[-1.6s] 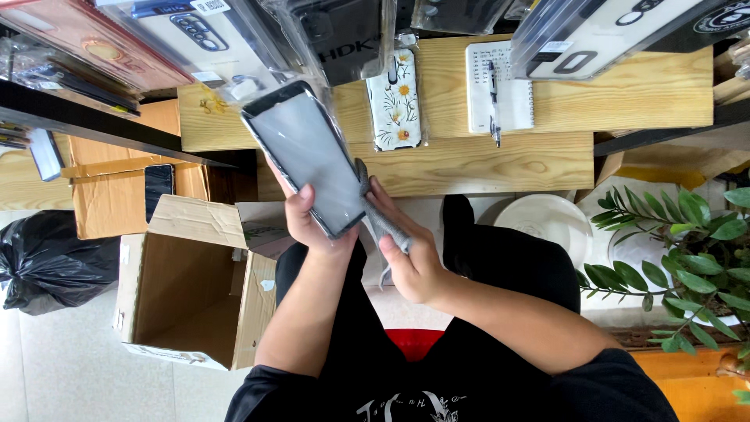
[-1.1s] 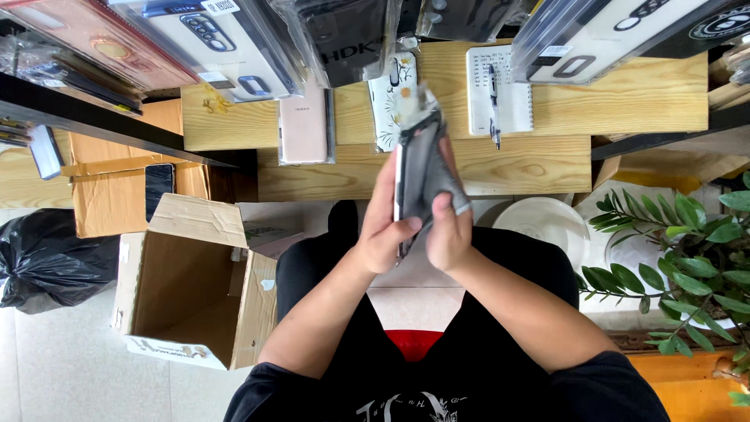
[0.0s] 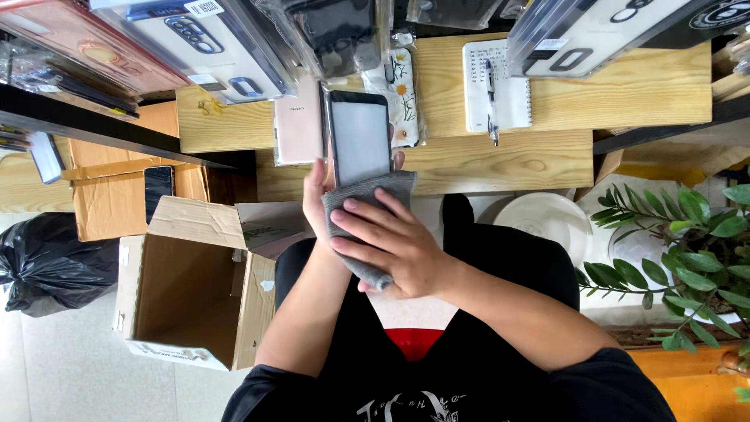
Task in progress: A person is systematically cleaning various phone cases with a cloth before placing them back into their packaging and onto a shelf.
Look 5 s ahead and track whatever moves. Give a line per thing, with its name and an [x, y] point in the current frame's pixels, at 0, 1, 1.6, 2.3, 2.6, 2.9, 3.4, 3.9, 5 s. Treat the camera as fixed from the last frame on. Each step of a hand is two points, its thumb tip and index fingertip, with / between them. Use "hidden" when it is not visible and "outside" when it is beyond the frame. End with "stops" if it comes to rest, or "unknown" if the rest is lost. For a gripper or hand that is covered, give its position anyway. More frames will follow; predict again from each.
blue-flower phone case in plastic sleeve: [362, 164] [431, 193] [409, 205] [412, 216] [408, 210] [404, 208] [403, 217] [399, 216] [392, 197]
grey cleaning cloth: [369, 223] [463, 158] [467, 137] [431, 167] [449, 159] [458, 149] [409, 159] [439, 161] [453, 152]
left hand: [326, 166]/[352, 123] [425, 247]/[432, 152] [413, 191]/[423, 155] [408, 212]/[422, 162] [405, 205]/[412, 142] [398, 201]/[406, 135] [404, 202]/[412, 172] [408, 202]/[406, 148] [390, 190]/[385, 122]
right hand: [359, 295]/[331, 247] [470, 155]/[452, 109] [487, 122]/[457, 129] [435, 163]/[417, 126] [450, 137]/[430, 133] [462, 151]/[449, 133] [407, 191]/[393, 149] [440, 156]/[425, 127] [459, 165]/[445, 146]

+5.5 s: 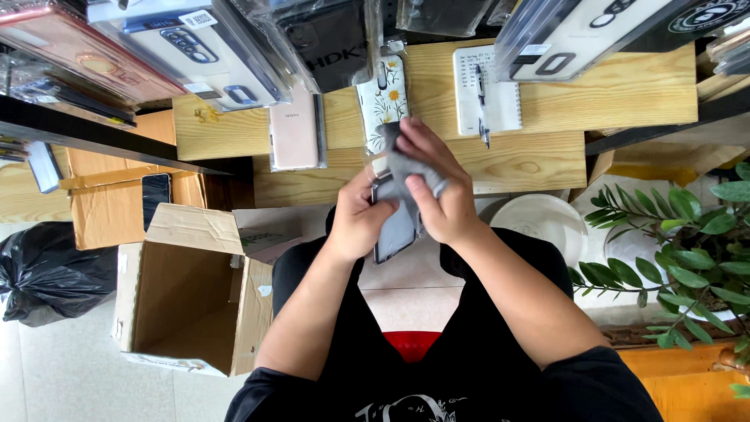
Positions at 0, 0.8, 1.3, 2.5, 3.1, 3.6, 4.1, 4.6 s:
blue-flower phone case in plastic sleeve: [396, 212] [364, 181] [324, 159] [379, 152] [377, 154] [331, 156] [337, 158] [395, 204]
grey cleaning cloth: [410, 170] [422, 169] [414, 180] [437, 167] [432, 167] [386, 174] [367, 214] [421, 157]
left hand: [394, 197]/[402, 161] [350, 163]/[336, 130] [283, 151]/[261, 138] [364, 155]/[362, 144] [368, 156]/[367, 144] [310, 147]/[323, 119] [293, 162]/[331, 117] [367, 179]/[414, 172]
right hand: [411, 175]/[395, 141] [428, 130]/[414, 156] [417, 130]/[415, 151] [454, 129]/[434, 135] [455, 135]/[435, 134] [383, 191]/[381, 162] [349, 268]/[329, 225] [383, 221]/[367, 176]

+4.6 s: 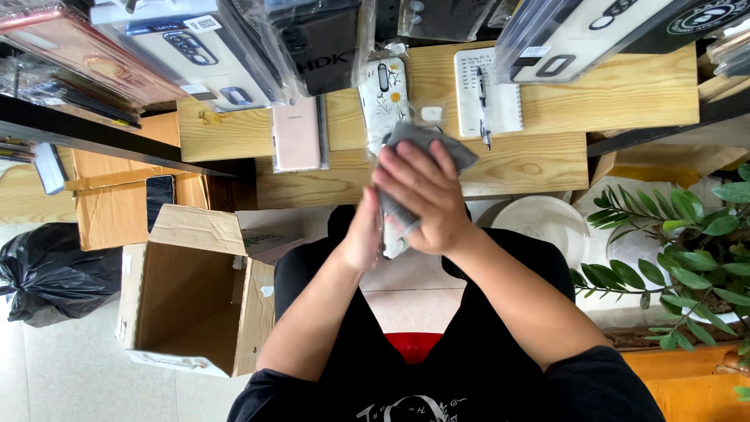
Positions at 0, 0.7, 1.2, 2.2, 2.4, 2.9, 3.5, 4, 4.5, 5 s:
blue-flower phone case in plastic sleeve: [396, 205] [416, 195] [398, 194] [400, 172] [402, 166] [402, 163] [403, 175] [302, 130] [300, 126] [303, 120]
grey cleaning cloth: [422, 158] [446, 120] [438, 143] [448, 139] [457, 133] [454, 135] [452, 138] [434, 140] stops
left hand: [369, 180]/[415, 173] [412, 211]/[418, 187] [388, 200]/[392, 169] [384, 176]/[387, 151] [391, 180]/[389, 153] [390, 177]/[387, 152] [395, 177]/[396, 161] [289, 125]/[267, 109] [289, 123]/[261, 102] [319, 139]/[284, 106]
right hand: [385, 222]/[369, 178] [479, 119]/[460, 129] [447, 117]/[427, 135] [446, 112]/[425, 133] [454, 109]/[431, 125] [459, 105]/[439, 118] [466, 101]/[447, 118] [467, 97]/[448, 112] stops

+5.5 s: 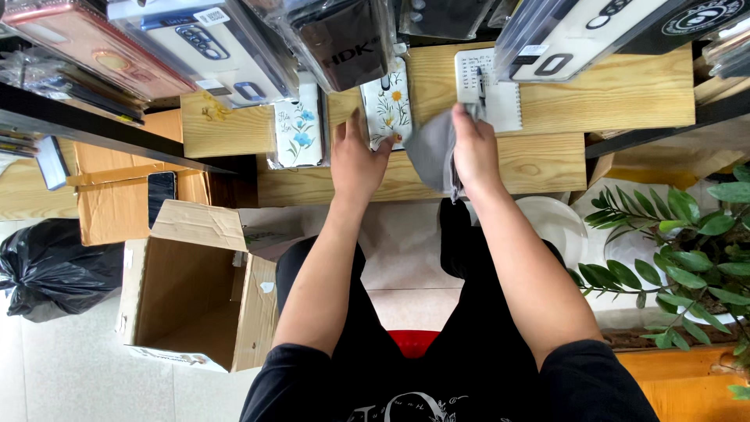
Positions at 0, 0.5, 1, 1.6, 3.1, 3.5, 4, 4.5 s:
daisy phone case in plastic sleeve: [387, 104] [388, 106] [386, 106] [378, 106] [409, 158] [401, 185] [389, 193] [374, 196]
grey cleaning cloth: [436, 149] [414, 167] [414, 158] [405, 159] [477, 146] [422, 144] [409, 155] [388, 173]
left hand: [386, 143]/[355, 112] [387, 138]/[366, 113] [384, 140]/[366, 116] [372, 135]/[357, 113] [404, 211]/[393, 149] [402, 221]/[395, 155] [390, 215]/[399, 174] [363, 200]/[377, 161]
right hand: [459, 105]/[448, 123] [415, 125]/[413, 144] [426, 121]/[422, 141] [422, 118]/[415, 137] [499, 153]/[489, 121] [409, 219]/[398, 151] [392, 227]/[379, 171] [370, 238]/[350, 190]

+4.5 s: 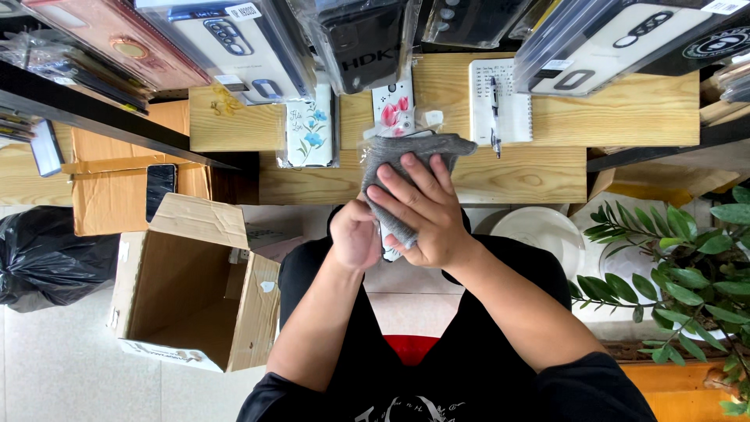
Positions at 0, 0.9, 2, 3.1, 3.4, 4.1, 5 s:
daisy phone case in plastic sleeve: [396, 199] [325, 159] [368, 184] [398, 200] [405, 210] [354, 177] [310, 166]
grey cleaning cloth: [408, 176] [399, 223] [415, 204] [415, 175] [414, 187] [379, 217] [421, 192]
left hand: [379, 202]/[395, 163] [287, 160]/[291, 110] [337, 187]/[347, 138] [376, 205]/[398, 164] [381, 207]/[423, 180] [301, 165]/[355, 135] [292, 173]/[271, 126]
right hand: [386, 241]/[369, 191] [408, 203]/[398, 227] [417, 209]/[408, 165] [417, 249]/[391, 191] [401, 255]/[377, 200] [381, 275]/[350, 249] [442, 157]/[436, 174]

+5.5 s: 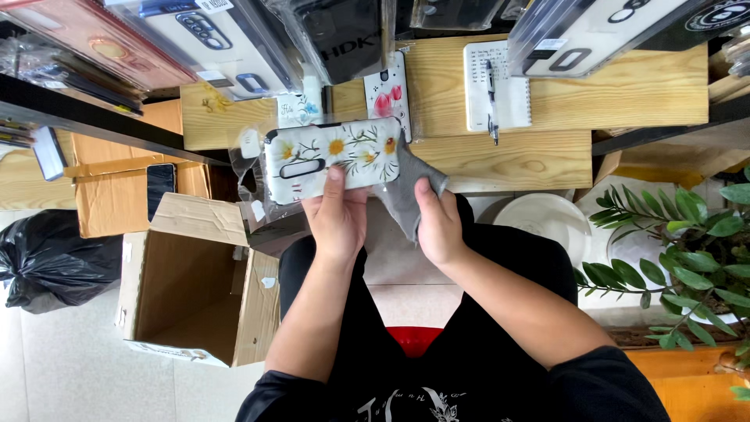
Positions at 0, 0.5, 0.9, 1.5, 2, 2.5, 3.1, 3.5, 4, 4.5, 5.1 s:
daisy phone case in plastic sleeve: [333, 159] [321, 150] [398, 177] [402, 192] [402, 189] [403, 200] [398, 218] [400, 195] [404, 164] [403, 177] hidden
grey cleaning cloth: [411, 188] [419, 184] [450, 182] [430, 170] [460, 180] [427, 155] [415, 165] [408, 173] [390, 209] [478, 181] [407, 176]
left hand: [333, 168]/[314, 136] [324, 158]/[300, 128] [407, 189]/[383, 135] [418, 206]/[410, 153] [407, 199]/[399, 141] [417, 206]/[424, 158] [399, 201]/[413, 176] [407, 204]/[416, 186] [398, 201]/[395, 150] [392, 179]/[392, 142] [401, 189]/[408, 181]
right hand: [417, 168]/[397, 175] [439, 159]/[425, 162] [471, 209]/[448, 154] [427, 211]/[413, 158] [478, 188]/[436, 154] [426, 205]/[410, 149] [410, 190]/[401, 150] [388, 221]/[381, 173] [391, 267]/[360, 226] [517, 173]/[501, 150] [381, 236]/[375, 180]

